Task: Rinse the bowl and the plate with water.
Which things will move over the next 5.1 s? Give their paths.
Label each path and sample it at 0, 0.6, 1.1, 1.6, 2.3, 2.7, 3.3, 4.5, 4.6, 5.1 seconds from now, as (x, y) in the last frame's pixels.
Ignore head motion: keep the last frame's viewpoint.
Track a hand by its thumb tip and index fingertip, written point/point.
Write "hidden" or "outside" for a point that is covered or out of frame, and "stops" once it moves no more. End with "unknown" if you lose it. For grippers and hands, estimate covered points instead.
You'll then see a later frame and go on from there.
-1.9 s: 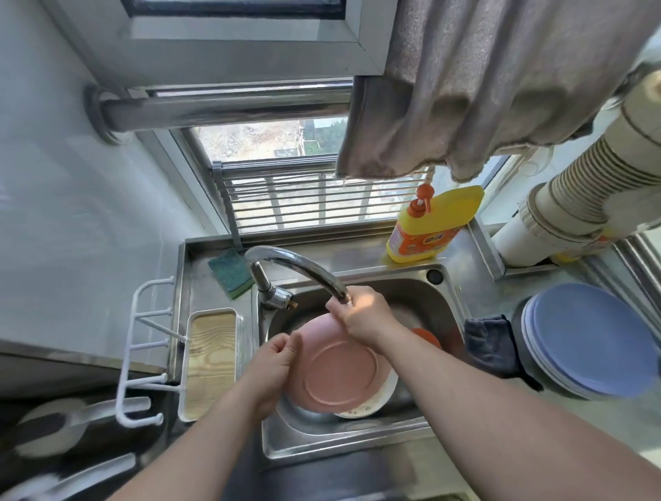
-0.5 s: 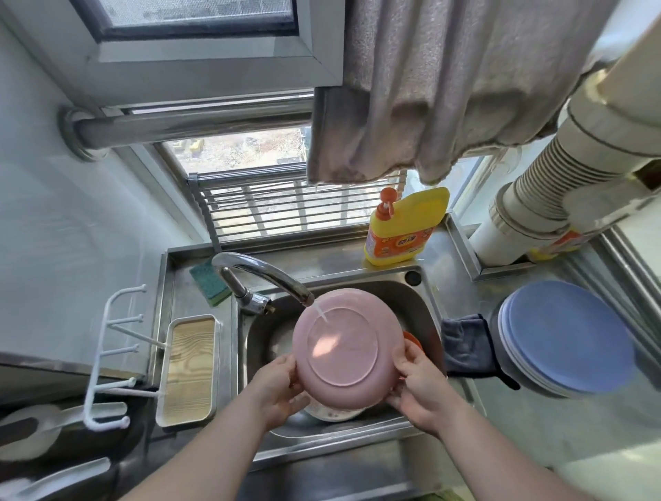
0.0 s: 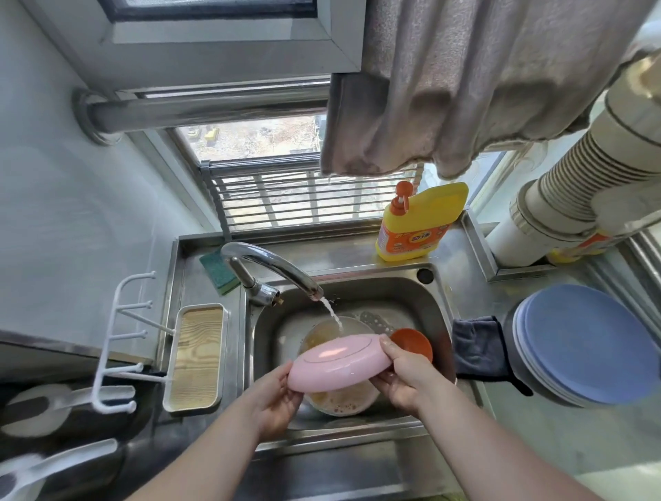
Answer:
pink plate: (340, 363) (347, 332) (344, 339) (304, 353) (372, 344) (309, 354) (355, 349) (372, 322) (373, 327) (311, 337)
left hand: (299, 364)/(310, 376) (297, 335)/(301, 339) (292, 345)/(297, 321) (254, 362)/(261, 322) (324, 357)/(336, 340) (261, 346)/(274, 332) (307, 357)/(319, 351) (315, 315)/(324, 312) (313, 320)/(321, 315) (263, 341)/(283, 344)
right hand: (375, 342)/(372, 347) (388, 351)/(387, 337) (406, 335)/(393, 322) (350, 372)/(345, 360) (429, 328)/(420, 316) (373, 387)/(354, 367) (404, 354)/(400, 339) (423, 331)/(410, 332) (423, 335)/(411, 334) (349, 325)/(345, 324)

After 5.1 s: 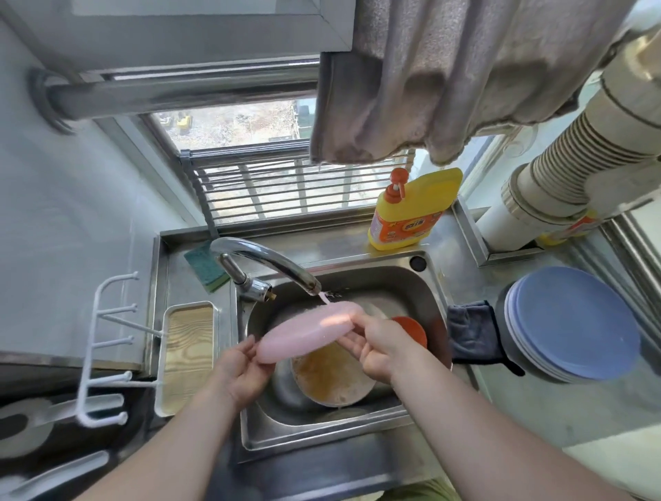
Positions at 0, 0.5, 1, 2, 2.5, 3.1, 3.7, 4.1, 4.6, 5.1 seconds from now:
pink plate: (308, 332) (407, 352) (419, 341) (427, 345) (538, 311) (558, 323) (580, 324) stops
cream plate: (336, 359) (336, 359) (336, 359) (336, 359) (336, 359) (336, 359) (337, 356) (335, 357) (336, 354) (339, 286)
left hand: (257, 338)/(278, 340) (364, 362)/(371, 371) (380, 356)/(391, 365) (403, 367)/(401, 349) (501, 311)/(498, 307) (524, 314)/(512, 293) (329, 387)/(334, 389) (298, 365)/(297, 351) (297, 343)/(293, 341) (297, 297)/(306, 291)
right hand: (347, 318)/(342, 316) (452, 329)/(441, 327) (464, 321)/(449, 315) (490, 327)/(475, 317) (622, 321)/(620, 334) (646, 337)/(640, 317) (405, 342)/(394, 332) (386, 353)/(378, 341) (377, 347)/(372, 315) (382, 305)/(390, 262)

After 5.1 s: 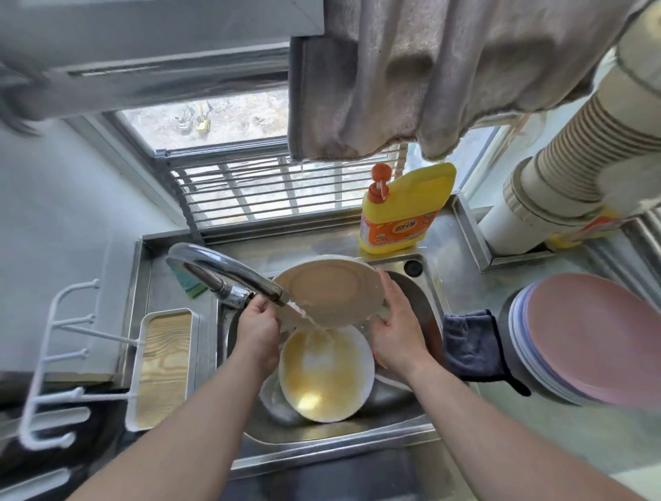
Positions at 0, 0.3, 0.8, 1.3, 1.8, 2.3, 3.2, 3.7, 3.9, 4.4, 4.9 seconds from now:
cream plate: (325, 292) (338, 308) (331, 362) (287, 340) (357, 333) (309, 380) (317, 367) (306, 367) (305, 352) (329, 343) (341, 335)
left hand: (279, 305)/(288, 298) (292, 319)/(285, 309) (279, 358)/(282, 342) (235, 358)/(233, 340) (301, 356)/(309, 344) (251, 380)/(260, 372) (272, 381)/(283, 394) (241, 377)/(282, 394) (252, 381)/(268, 381) (277, 354)/(286, 344) (310, 360)/(305, 346)
right hand: (368, 315)/(377, 267) (379, 321)/(391, 280) (388, 374)/(373, 363) (336, 339)/(336, 321) (406, 322)/(402, 298) (364, 386)/(348, 370) (358, 364)/(370, 349) (332, 342)/(333, 336) (336, 327)/(337, 323) (376, 345)/(360, 343) (372, 358)/(363, 346)

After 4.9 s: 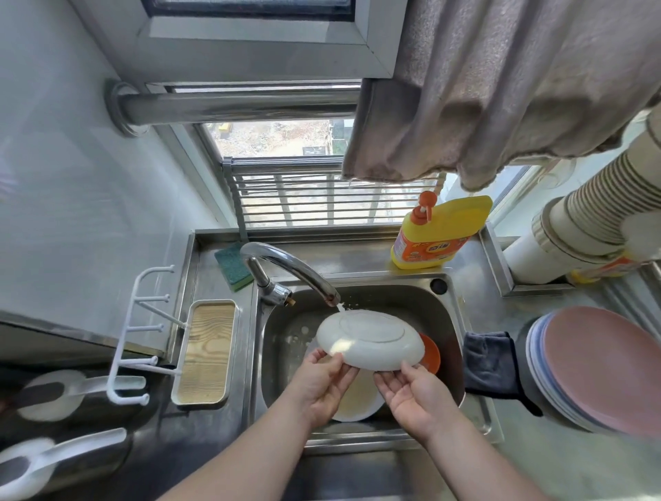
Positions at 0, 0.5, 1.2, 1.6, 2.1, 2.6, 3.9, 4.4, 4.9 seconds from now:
cream plate: (370, 340) (369, 360) (330, 360) (323, 355) (316, 358) (364, 363) (350, 363) (369, 369) (335, 357)
left hand: (344, 358)/(338, 346) (315, 345)/(327, 347) (277, 349)/(305, 352) (278, 370)/(290, 369) (299, 396)/(312, 395) (300, 365)/(308, 371) (287, 348)/(305, 363) (308, 354)/(319, 378) (289, 377)/(298, 353)
right hand: (400, 363)/(392, 351) (429, 357)/(407, 359) (380, 344)/(367, 341) (344, 368)/(338, 348) (309, 389)/(314, 382) (387, 424)/(383, 397) (394, 387)/(382, 358) (426, 360)/(414, 358) (384, 368)/(380, 346)

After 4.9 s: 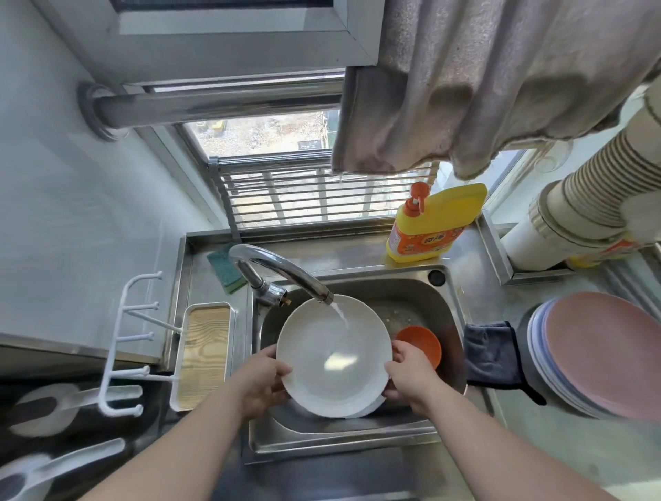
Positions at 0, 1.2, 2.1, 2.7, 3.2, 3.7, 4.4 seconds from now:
cream plate: (334, 355) (327, 320) (369, 360) (348, 375) (402, 379) (483, 345) (621, 355)
left hand: (287, 379)/(296, 354) (277, 333)/(291, 334) (301, 349)/(309, 370) (321, 380)/(323, 397) (367, 380)/(359, 403) (424, 335)/(434, 343) (562, 334)/(558, 310)
right hand: (383, 365)/(379, 342) (376, 310)/(379, 301) (418, 334)/(413, 350) (387, 341)/(386, 348) (449, 344)/(437, 353) (558, 344)/(546, 340) outside

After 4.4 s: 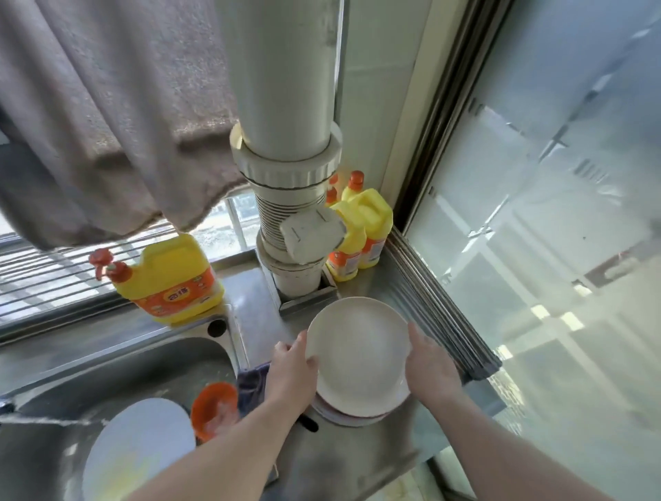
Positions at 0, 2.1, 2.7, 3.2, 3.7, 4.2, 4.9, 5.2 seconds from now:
cream plate: (359, 356) (345, 362) stops
bluish-white plate: (138, 455) hidden (65, 471) (81, 451) (111, 451) (78, 455) (91, 424) (101, 412)

